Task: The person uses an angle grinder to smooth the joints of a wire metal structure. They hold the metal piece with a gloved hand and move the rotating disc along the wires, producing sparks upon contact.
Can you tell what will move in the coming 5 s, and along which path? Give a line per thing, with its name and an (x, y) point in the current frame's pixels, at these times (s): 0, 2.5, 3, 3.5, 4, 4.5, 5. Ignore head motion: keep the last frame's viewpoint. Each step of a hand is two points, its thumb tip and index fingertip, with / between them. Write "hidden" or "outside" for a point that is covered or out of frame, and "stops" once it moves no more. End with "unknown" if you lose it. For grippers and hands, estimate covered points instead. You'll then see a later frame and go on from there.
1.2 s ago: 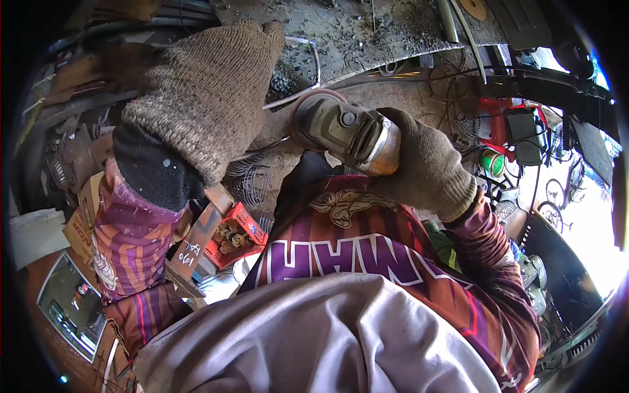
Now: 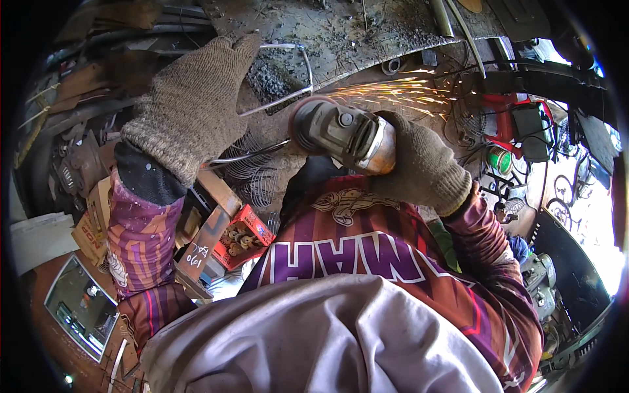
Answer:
angle grinder: (349, 135) (349, 138) (341, 131) (349, 135) (366, 131) (351, 128) (350, 131)
bent metal wire frame: (270, 101) hidden hidden (275, 105) (263, 112) (267, 113) (271, 110)

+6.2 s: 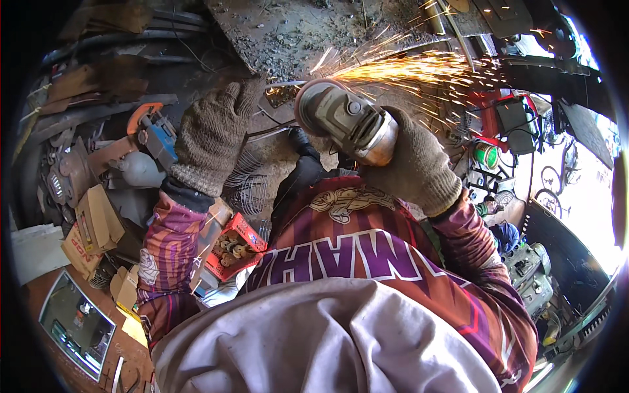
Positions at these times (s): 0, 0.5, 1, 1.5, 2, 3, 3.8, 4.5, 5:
angle grinder: (352, 123) (369, 130) (359, 122) (361, 120) (361, 115) (399, 139) (356, 141) (351, 139) (342, 124)
bent metal wire frame: (272, 110) (278, 103) (269, 92) (266, 87) (269, 84) (296, 92) (283, 100) (272, 93) (261, 88)
left hand: (230, 116)/(249, 76) (238, 93)/(276, 58) (234, 80)/(265, 55) (235, 84)/(260, 59) (240, 83)/(264, 57) (259, 74)/(295, 56) (245, 81)/(284, 62) (251, 87)/(274, 63) (245, 90)/(259, 58)
right hand: (362, 168)/(374, 113) (377, 177)/(391, 117) (371, 168)/(382, 109) (371, 165)/(385, 107) (366, 159)/(385, 103) (396, 182)/(411, 138) (358, 187)/(377, 138) (351, 185)/(370, 130) (343, 167)/(361, 113)

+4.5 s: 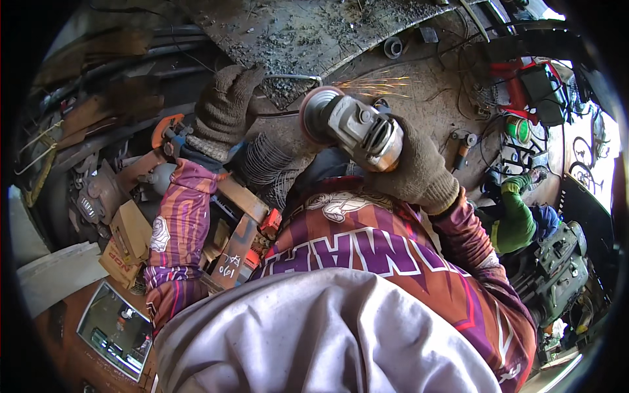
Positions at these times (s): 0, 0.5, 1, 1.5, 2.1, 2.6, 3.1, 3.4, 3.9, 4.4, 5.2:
angle grinder: (359, 130) (346, 116) (351, 117) (353, 111) (356, 117) (357, 117) (353, 113) (354, 113) (358, 114) (364, 123) (353, 121)
bent metal wire frame: (270, 96) (259, 94) (262, 102) (267, 106) (269, 105) (268, 104) (258, 104) (259, 104) (262, 104) (275, 104) hidden
left hand: (250, 94)/(264, 68) (245, 98)/(248, 66) (222, 105)/(253, 63) (232, 94)/(268, 55) (227, 91)/(273, 50) (226, 91)/(270, 48) (227, 89)/(261, 50) (220, 86)/(258, 50) (227, 91)/(267, 50) (238, 85)/(275, 51) unknown
right hand: (365, 178)/(378, 117) (353, 160)/(365, 101) (365, 158)/(376, 103) (367, 156)/(376, 95) (368, 163)/(380, 102) (369, 160)/(376, 103) (367, 157)/(375, 99) (369, 155)/(376, 99) (372, 154)/(380, 100) (372, 165)/(383, 111) (367, 169)/(371, 113)

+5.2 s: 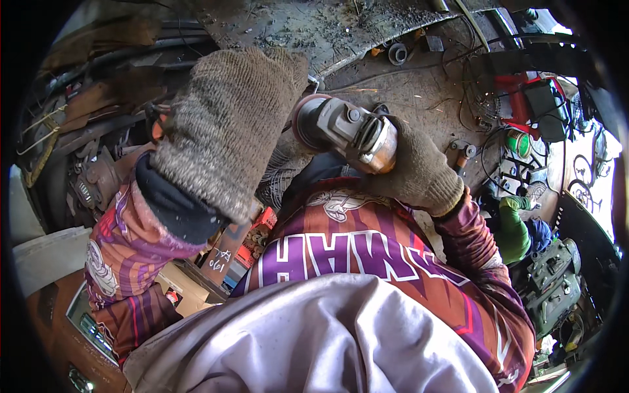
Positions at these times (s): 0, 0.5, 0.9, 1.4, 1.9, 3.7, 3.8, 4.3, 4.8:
angle grinder: (352, 131) (352, 111) (343, 106) (346, 106) (348, 105) (338, 124) (342, 122) (373, 92) (329, 132)
bent metal wire frame: hidden hidden hidden hidden hidden (190, 102) (185, 105) (189, 135) (212, 128)
right hand: (363, 185)/(372, 124) (365, 162)/(372, 105) (356, 153)/(360, 97) (359, 158)/(361, 100) (365, 156)/(367, 98) (362, 176)/(349, 110) (369, 174)/(354, 108) (395, 159)/(373, 91) (375, 194)/(337, 104)

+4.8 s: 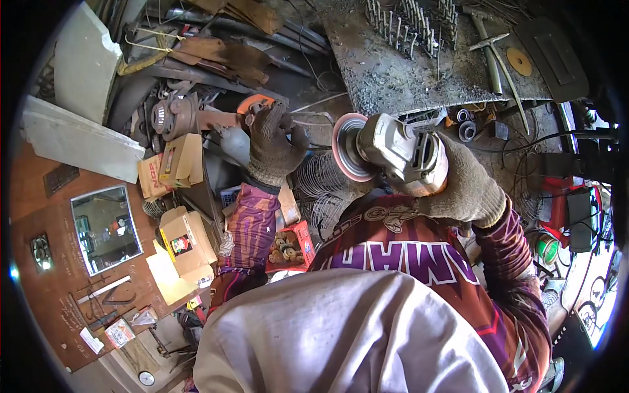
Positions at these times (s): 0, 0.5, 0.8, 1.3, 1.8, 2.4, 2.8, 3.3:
angle grinder: (397, 152) (387, 151) (389, 152) (387, 146) (430, 143) (478, 160) (501, 167) (503, 166)
bent metal wire frame: (313, 118) (307, 120) (306, 118) (308, 110) (303, 120) (350, 55) (368, 71) (381, 78)
left hand: (296, 127)/(288, 106) (289, 132)/(283, 123) (285, 127)/(279, 120) (287, 124)/(286, 108) (269, 131)/(263, 101) (351, 97)/(339, 55) (368, 135)/(383, 109) (369, 115)/(332, 90)
right hand: (412, 210)/(409, 137) (403, 211)/(396, 140) (405, 210)/(397, 140) (413, 207)/(395, 140) (442, 196)/(425, 141) (474, 205)/(471, 160) (494, 203)/(490, 167) (494, 199)/(495, 164)

